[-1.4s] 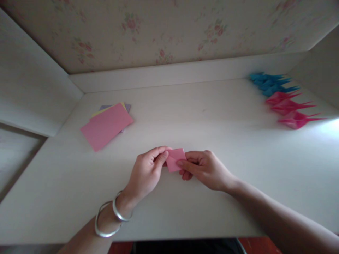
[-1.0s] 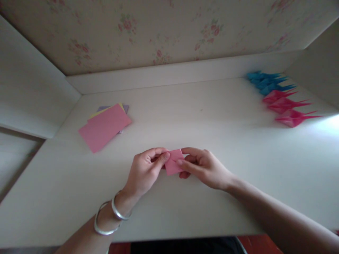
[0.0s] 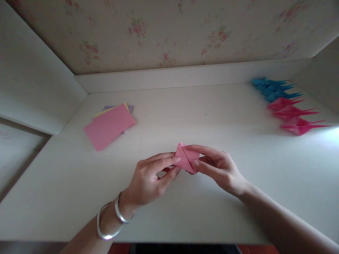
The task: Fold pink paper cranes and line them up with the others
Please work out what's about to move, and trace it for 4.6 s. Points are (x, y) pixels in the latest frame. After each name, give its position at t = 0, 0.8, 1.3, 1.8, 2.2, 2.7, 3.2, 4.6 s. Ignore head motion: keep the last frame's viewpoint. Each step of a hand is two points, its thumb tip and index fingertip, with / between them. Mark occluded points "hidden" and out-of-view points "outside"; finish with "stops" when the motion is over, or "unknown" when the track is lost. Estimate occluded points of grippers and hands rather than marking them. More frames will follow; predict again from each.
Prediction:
pink origami crane: (187, 158) (184, 163) (186, 164) (189, 166) (188, 164) (188, 170) (188, 173) (183, 166)
left hand: (177, 169)/(181, 161) (171, 165)/(178, 159) (173, 165)/(181, 158) (178, 170)/(190, 161) (180, 171)/(190, 161) (182, 166)/(180, 180) (183, 168)/(180, 182) (179, 164)/(184, 162)
right hand: (193, 163)/(184, 149) (190, 161)/(186, 163) (190, 158)/(189, 156) (191, 156)/(187, 155) (190, 155)/(185, 154) (186, 158)/(187, 167) (185, 156)/(190, 172) (186, 161)/(179, 163)

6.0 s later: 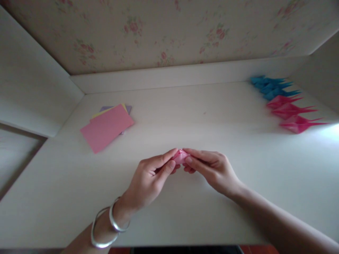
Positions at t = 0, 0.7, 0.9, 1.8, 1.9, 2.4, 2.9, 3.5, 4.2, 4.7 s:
pink origami crane: (181, 157) (182, 159) (182, 159) (183, 158) (182, 157) (181, 158) (181, 162) (182, 162) (185, 168) (181, 171)
left hand: (175, 164)/(181, 153) (177, 168)/(182, 162) (177, 170)/(184, 164) (179, 167)/(185, 157) (178, 166)/(185, 158) (178, 166)/(184, 159) (179, 166)/(184, 161) (182, 163)/(190, 171) (185, 168)/(188, 179) (187, 173)/(184, 189)
right hand: (186, 161)/(179, 154) (190, 167)/(186, 166) (190, 166)/(186, 165) (188, 163)/(184, 163) (188, 163)/(182, 160) (187, 166)/(180, 155) (187, 163)/(176, 156) (186, 161)/(177, 156) (186, 162)/(183, 173) (184, 165)/(182, 175)

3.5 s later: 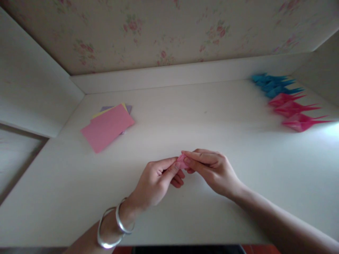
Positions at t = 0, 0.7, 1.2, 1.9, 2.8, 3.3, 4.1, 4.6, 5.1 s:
pink origami crane: (182, 162) (186, 168) (181, 171) (182, 162) (189, 164) (185, 163) (183, 159) (185, 161) (183, 162)
left hand: (182, 163)/(190, 170) (185, 168)/(188, 179) (188, 173)/(185, 189) (184, 164)/(187, 183) (182, 168)/(180, 189) (177, 165)/(167, 186) (174, 159)/(175, 159) (177, 164)/(181, 162) (173, 164)/(178, 161)
right hand: (186, 161)/(177, 156) (186, 162)/(184, 173) (184, 164)/(182, 175) (183, 160)/(179, 163) (183, 165)/(175, 159) (185, 167)/(173, 156) (186, 166)/(178, 148) (188, 170)/(178, 150) (190, 169)/(180, 155)

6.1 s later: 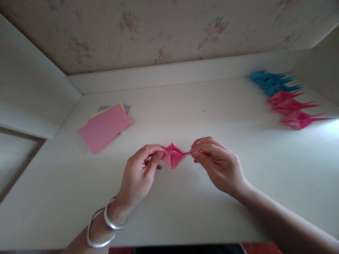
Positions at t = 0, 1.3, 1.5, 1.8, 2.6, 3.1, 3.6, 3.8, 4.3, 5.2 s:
left hand: (161, 153)/(165, 152) (163, 150)/(160, 141) (163, 150)/(163, 150) (164, 153)/(165, 147) (161, 155)/(163, 145) (163, 159)/(165, 148) (165, 161)/(169, 151) (166, 161)/(169, 153) (169, 162)/(171, 155) (167, 157)/(171, 158)
right hand: (193, 153)/(190, 155) (195, 148)/(190, 148) (194, 147)/(191, 148) (193, 151)/(189, 146) (193, 153)/(190, 148) (191, 156)/(189, 151) (192, 156)/(188, 153) (191, 157)/(188, 154) (190, 159)/(185, 155) (185, 157)/(177, 156)

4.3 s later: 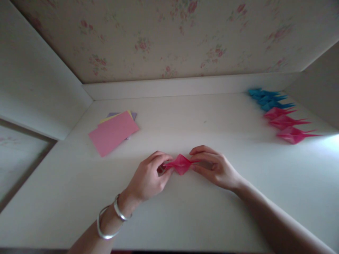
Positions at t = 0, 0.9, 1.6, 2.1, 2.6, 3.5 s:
pink origami crane: (181, 164) (181, 160) (316, 150) (324, 144) (314, 140) (312, 138)
right hand: (192, 166)/(188, 162) (187, 164)/(180, 163) (311, 155)/(299, 157) (325, 152)/(314, 152) (324, 139)/(307, 143) (307, 139)/(303, 140)

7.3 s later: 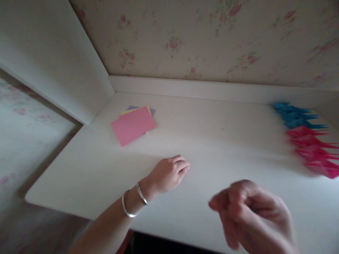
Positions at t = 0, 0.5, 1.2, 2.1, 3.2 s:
pink square paper sheet: (133, 126) (133, 126) (129, 122) (126, 124) (196, 157)
left hand: (188, 169)/(190, 170) (156, 139)/(159, 134) (136, 137)/(136, 129) (136, 133)/(136, 136) (180, 149)/(178, 146)

